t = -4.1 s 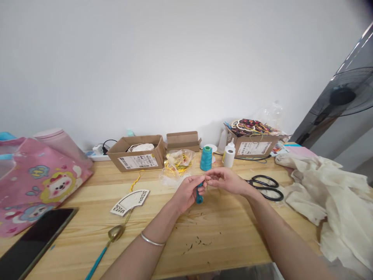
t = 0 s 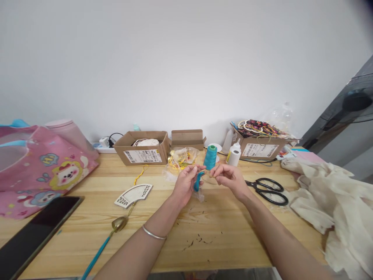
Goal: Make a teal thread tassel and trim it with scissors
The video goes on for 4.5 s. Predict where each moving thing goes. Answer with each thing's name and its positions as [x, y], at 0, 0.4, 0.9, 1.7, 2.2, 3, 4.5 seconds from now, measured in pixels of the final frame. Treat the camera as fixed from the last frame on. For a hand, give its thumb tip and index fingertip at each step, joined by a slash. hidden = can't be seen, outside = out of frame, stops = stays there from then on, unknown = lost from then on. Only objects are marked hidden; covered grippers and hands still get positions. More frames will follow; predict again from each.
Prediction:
teal thread tassel: [198, 181] [193, 187] [197, 189] [199, 191] [197, 194] stops
thin gold cord: [208, 175] [209, 176] [208, 177] [212, 176] [215, 174] [217, 171] [221, 170]
left hand: [199, 167]/[198, 167] [199, 166]/[197, 166] [200, 168]/[202, 167] [204, 169]/[208, 167] [211, 181]/[213, 178] [212, 181]/[216, 182] [213, 180]/[218, 180]
right hand: [215, 178]/[215, 177] [218, 169]/[216, 169] [208, 174]/[208, 177] [212, 172]/[210, 167] [215, 168]/[215, 163] [218, 164]/[219, 160] [224, 164]/[225, 159]

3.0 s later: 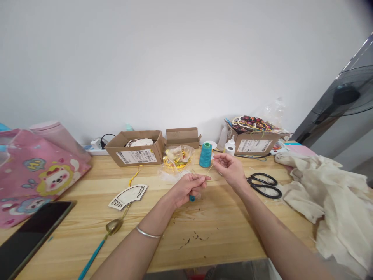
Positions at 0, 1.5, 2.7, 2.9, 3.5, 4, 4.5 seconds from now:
teal thread tassel: [192, 197] [192, 195] [197, 185] [196, 184] [197, 181] [195, 186] [194, 182]
thin gold cord: [212, 169] [215, 167] [208, 178] [208, 177] [209, 175] [206, 176] [201, 173]
left hand: [206, 178]/[211, 179] [208, 178]/[213, 178] [205, 177]/[206, 186] [203, 174]/[204, 186] [201, 170]/[209, 175] [206, 176]/[205, 181] [199, 169]/[201, 170]
right hand: [212, 161]/[214, 158] [218, 161]/[219, 156] [208, 175]/[206, 176] [209, 174]/[207, 177] [208, 172]/[207, 176] [207, 172]/[208, 176] [202, 173]/[203, 168]

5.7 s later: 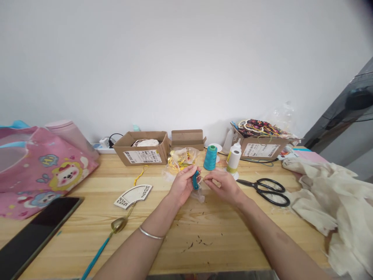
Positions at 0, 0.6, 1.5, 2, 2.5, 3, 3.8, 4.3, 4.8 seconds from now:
teal thread tassel: [195, 180] [194, 183] [202, 195] [202, 191] [202, 190] [202, 191] [204, 189] [201, 190] [201, 182]
thin gold cord: [201, 180] [208, 180] [211, 179] [211, 177] [213, 175] [207, 173] [210, 173] [209, 174] [204, 172]
left hand: [197, 167]/[198, 168] [199, 168]/[200, 169] [213, 183]/[212, 184] [208, 177]/[213, 174] [207, 174]/[209, 174] [207, 175]/[207, 170] [208, 177]/[208, 172] [208, 176]/[208, 176] [198, 165]/[201, 168]
right hand: [206, 181]/[204, 183] [213, 173]/[211, 174] [211, 174]/[208, 176] [210, 173]/[208, 175] [214, 167]/[212, 166] [207, 175]/[208, 175] [209, 173]/[209, 176] stops

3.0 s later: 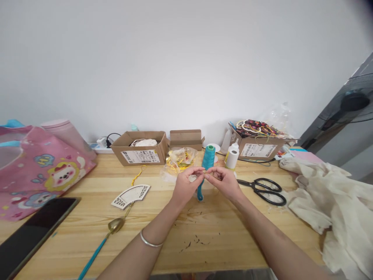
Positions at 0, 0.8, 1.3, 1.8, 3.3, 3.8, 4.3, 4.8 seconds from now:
teal thread tassel: [200, 191] [202, 189] [199, 189] [199, 182] [198, 177] [197, 176] [208, 179] [208, 178]
thin gold cord: [205, 173] [208, 173] [207, 174] [202, 172] [205, 171] [205, 171] [203, 173] [214, 181]
left hand: [205, 175]/[205, 170] [206, 176]/[206, 172] [206, 176]/[206, 176] [196, 165]/[199, 167] [189, 164]/[187, 161] [188, 165]/[183, 162] [196, 170]/[193, 165] [204, 174]/[202, 168]
right hand: [205, 175]/[206, 175] [207, 172]/[207, 176] [206, 174]/[206, 178] [206, 175]/[207, 178] [211, 171]/[212, 174] [209, 172]/[210, 175] [214, 169]/[213, 173] [217, 166]/[218, 172]

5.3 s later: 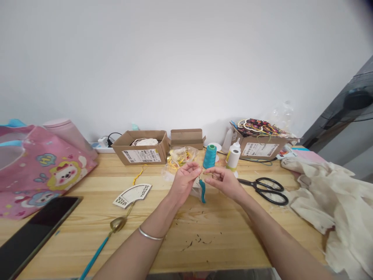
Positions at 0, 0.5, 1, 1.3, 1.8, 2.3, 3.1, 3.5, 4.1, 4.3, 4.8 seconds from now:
teal thread tassel: [203, 191] [208, 185] [206, 180] [203, 183] [201, 185] hidden hidden [202, 179] [198, 188] stops
thin gold cord: [202, 173] [209, 171] [211, 172] [211, 173] [212, 172] [214, 174] [214, 172] [213, 170] [204, 181] [205, 177] [206, 177]
left hand: [201, 170]/[198, 166] [199, 166]/[209, 169] [207, 171]/[215, 179] [209, 175]/[212, 181] [208, 176]/[211, 181] [210, 177]/[212, 185] [208, 174]/[211, 180] [205, 173]/[211, 180] [204, 171]/[208, 175] [205, 171]/[210, 174] [207, 173]/[210, 177]
right hand: [204, 180]/[203, 175] [208, 172]/[206, 172] [214, 166]/[214, 167] [214, 167]/[214, 169] [212, 167]/[219, 176] [217, 166]/[218, 171] [218, 165]/[219, 170] [218, 164]/[219, 170] [207, 178]/[202, 175] [207, 178]/[202, 178] [207, 181]/[204, 182]

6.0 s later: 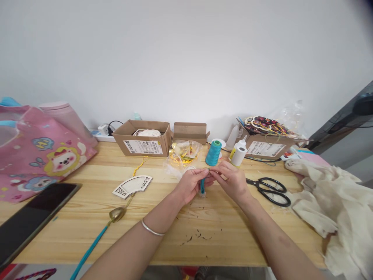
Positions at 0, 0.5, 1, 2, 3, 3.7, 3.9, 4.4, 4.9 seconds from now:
teal thread tassel: [202, 186] [201, 188] [205, 179] [198, 172] [206, 178] [202, 177] stops
left hand: [210, 171]/[214, 172] [211, 173]/[214, 175] [217, 179]/[217, 180] [206, 169]/[205, 178] [212, 173]/[212, 184] [214, 177]/[214, 184] [213, 173]/[213, 180] [215, 175]/[212, 184] [215, 177]/[214, 186]
right hand: [212, 172]/[209, 171] [212, 172]/[208, 165] [213, 173]/[210, 173] [211, 174]/[210, 177] [212, 174]/[212, 174] [222, 162]/[220, 162] [220, 170]/[219, 181] [215, 173]/[207, 167] [215, 175]/[206, 173]

